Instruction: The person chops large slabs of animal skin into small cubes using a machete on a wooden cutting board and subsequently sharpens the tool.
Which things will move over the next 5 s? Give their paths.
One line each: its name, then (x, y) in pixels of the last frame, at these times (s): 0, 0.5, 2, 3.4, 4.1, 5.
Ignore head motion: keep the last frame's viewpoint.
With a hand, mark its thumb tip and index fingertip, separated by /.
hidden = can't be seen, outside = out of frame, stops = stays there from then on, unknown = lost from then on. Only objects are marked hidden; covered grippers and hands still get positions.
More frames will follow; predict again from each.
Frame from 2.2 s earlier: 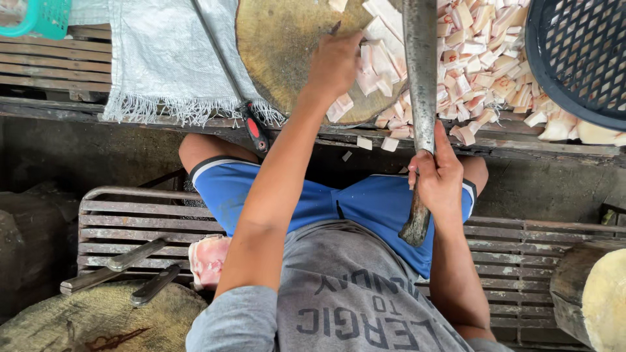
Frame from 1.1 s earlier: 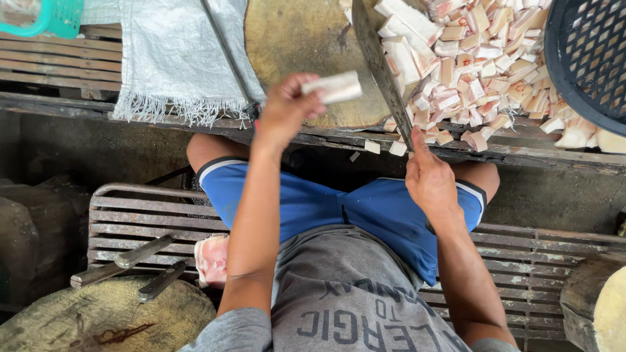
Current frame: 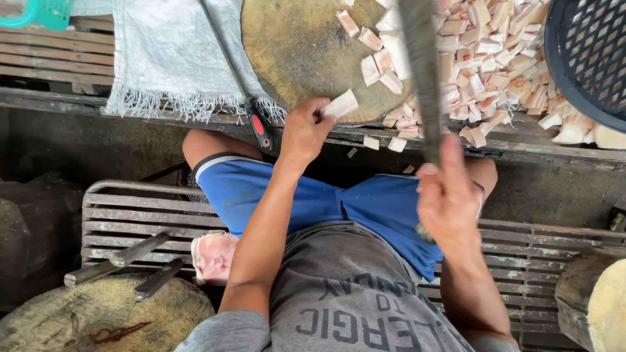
machete: (424, 83) (364, 105) (442, 103) (389, 94) (387, 99) (440, 94)
strip of animal skin: (396, 55) (396, 55) (383, 13) (343, 104) (341, 102) (343, 112)
left hand: (332, 118)/(324, 103) (337, 116)/(327, 108) (369, 17)/outside (341, 108)/(330, 99) (336, 106)/(329, 99) (364, 41)/(373, 29)
right hand: (433, 173)/(453, 139) (394, 181)/(397, 148) (436, 181)/(455, 148) (412, 174)/(420, 139) (411, 176)/(418, 142) (438, 155)/(452, 120)

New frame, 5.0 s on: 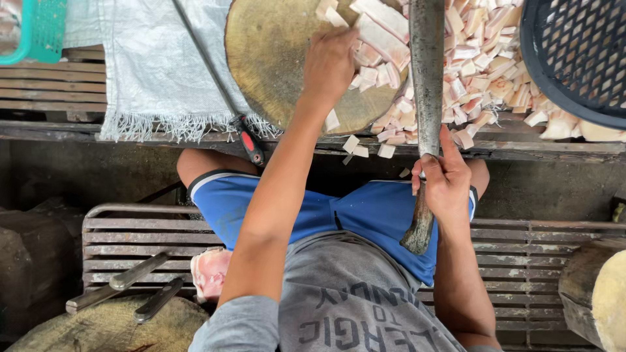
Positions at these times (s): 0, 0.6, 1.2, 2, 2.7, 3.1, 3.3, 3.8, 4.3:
machete: (426, 98) (452, 83) (380, 106) (361, 110) (370, 104) (347, 104) (370, 104) (355, 109) (335, 109)
strip of animal skin: (383, 41) (395, 39) (312, 95) (328, 112) (327, 118) (333, 107) (327, 117) (334, 112) (326, 114)
left hand: (348, 48)/(356, 36) (385, 21)/(375, 2) (291, 94)/(287, 79) (314, 134)/(305, 114) (320, 129)/(309, 111) (327, 124)/(318, 107) (326, 124)/(315, 105) (329, 124)/(320, 106) (319, 131)/(304, 110)
right hand: (427, 159)/(440, 123) (439, 151)/(458, 116) (403, 174)/(408, 143) (387, 180)/(387, 146) (403, 178)/(406, 145) (388, 174)/(393, 142) (403, 177)/(405, 143) (388, 179)/(386, 148) (379, 182)/(378, 149)

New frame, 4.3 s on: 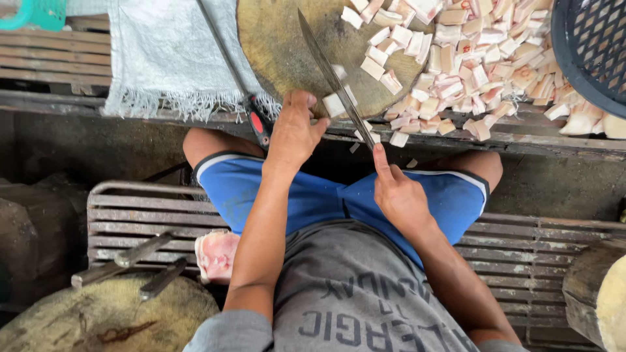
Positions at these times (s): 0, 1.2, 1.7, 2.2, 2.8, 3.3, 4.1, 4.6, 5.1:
machete: (344, 98) (454, 94) (380, 116) (417, 72) (403, 82) (370, 101) (494, 83) (408, 85) (369, 97)
strip of animal skin: (335, 104) (364, 91) hidden hidden hidden hidden hidden hidden hidden
strip of animal skin: (423, 8) outside (331, 45) (336, 102) (331, 109) (338, 109) (348, 108) (337, 114) (344, 119)
left hand: (327, 120)/(312, 98) (395, 2)/outside (305, 62)/(307, 48) (322, 121)/(317, 99) (323, 119)/(320, 99) (332, 119)/(328, 101) (349, 123)/(339, 94) (341, 122)/(330, 104) (344, 130)/(338, 112)
right hand: (386, 175)/(386, 141) (444, 154)/(463, 122) (402, 171)/(408, 139) (429, 162)/(447, 128) (424, 178)/(437, 145) (401, 181)/(405, 150) (461, 178)/(489, 151) (434, 186)/(448, 154) (408, 179)/(412, 144)

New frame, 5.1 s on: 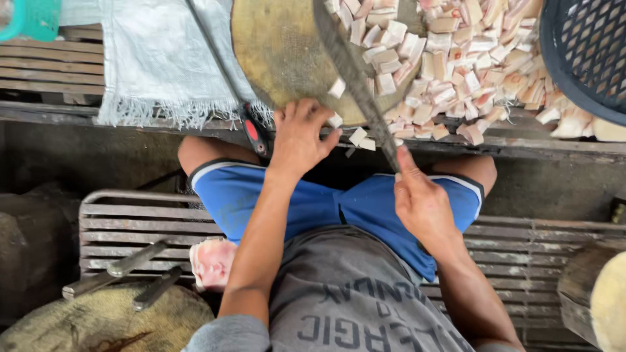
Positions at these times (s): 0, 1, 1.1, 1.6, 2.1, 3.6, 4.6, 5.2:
machete: (362, 98) (427, 41) (392, 38) outside stops
pile of chopped skin cubes: (474, 66) (474, 66) (474, 66) (474, 66) (474, 66) outside outside outside
left hand: (338, 131)/(331, 112) (400, 99)/(397, 85) (383, 90)/(379, 74) (374, 137)/(385, 111) (361, 147)/(368, 131) (459, 38)/outside outside (422, 6)/outside
right hand: (402, 179)/(406, 144) (422, 94)/(440, 56) (390, 89)/(401, 54) (403, 134)/(430, 108) (356, 133)/(360, 106) (462, 21)/outside outside (421, 64)/(449, 28)

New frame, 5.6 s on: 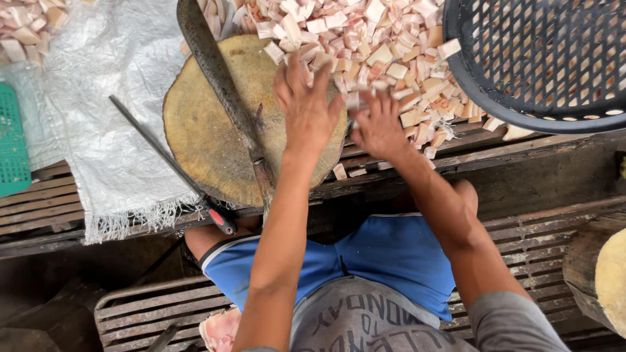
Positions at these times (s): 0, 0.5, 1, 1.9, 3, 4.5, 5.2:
black perforated plastic basket: (546, 47) (546, 47) (546, 47) (546, 47) (529, 80) outside outside
pile of chopped skin cubes: (367, 47) (349, 54) (370, 65) (332, 13) (313, 15) stops
left hand: (340, 98)/(330, 69) (337, 103)/(339, 84) (366, 134)/(374, 117) (391, 87)/(405, 42) (422, 56)/(423, 27) (616, 182)/outside (608, 251)/(613, 236)
right hand: (351, 127)/(350, 106) (368, 60)/(372, 40) (364, 170)/(366, 155) (411, 60)/(463, 37) (554, 177)/(573, 178) outside outside

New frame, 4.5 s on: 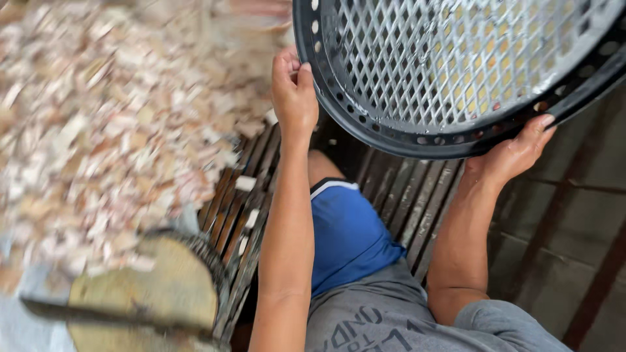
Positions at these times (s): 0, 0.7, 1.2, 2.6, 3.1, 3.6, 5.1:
black perforated plastic basket: (460, 44) (496, 54) (527, 143) (527, 143) (527, 143) (527, 143) hidden
stack of animal skin slabs: hidden outside outside (354, 46) (272, 226) outside outside
left hand: (305, 64)/(297, 47) (404, 73)/(396, 61) (341, 34)/(317, 23) (296, 64)/(288, 60) (256, 239)/(237, 234) outside outside
right hand: (552, 119)/(546, 98) (597, 98)/(605, 94) (417, 38)/(406, 36) (340, 87)/(337, 59) (322, 234)/(301, 195) outside outside

